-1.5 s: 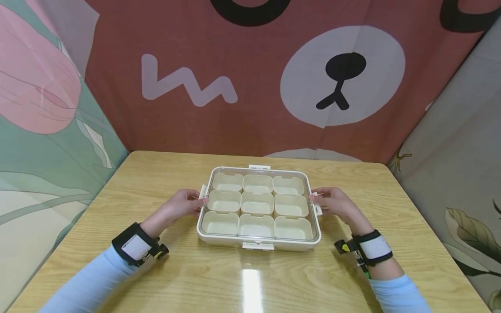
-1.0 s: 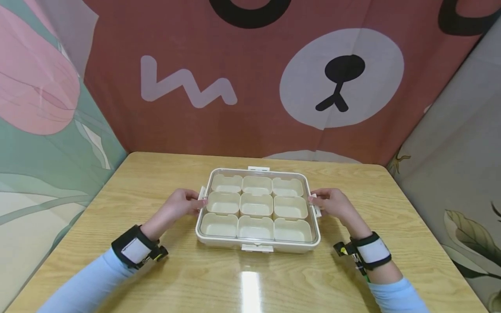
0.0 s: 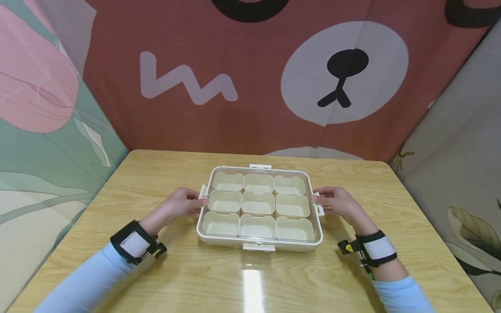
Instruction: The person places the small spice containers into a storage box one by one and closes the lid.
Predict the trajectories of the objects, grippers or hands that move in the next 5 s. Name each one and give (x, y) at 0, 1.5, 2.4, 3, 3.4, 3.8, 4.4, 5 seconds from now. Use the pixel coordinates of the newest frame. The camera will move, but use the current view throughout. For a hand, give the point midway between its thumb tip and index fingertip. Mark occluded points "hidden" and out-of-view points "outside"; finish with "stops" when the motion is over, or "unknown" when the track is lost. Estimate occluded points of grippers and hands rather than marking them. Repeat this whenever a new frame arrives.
left hand: (209, 202) (210, 191) (206, 192) stops

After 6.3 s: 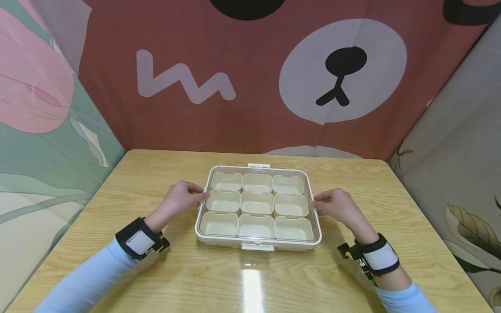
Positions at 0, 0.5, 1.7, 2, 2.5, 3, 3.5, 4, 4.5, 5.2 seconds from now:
left hand: (208, 195) (208, 194) (207, 195) (206, 187) (229, 201) (252, 231) (260, 242) (261, 242) stops
right hand: (314, 203) (314, 202) (315, 201) (318, 190) (303, 170) (274, 168) (265, 168) (260, 171) stops

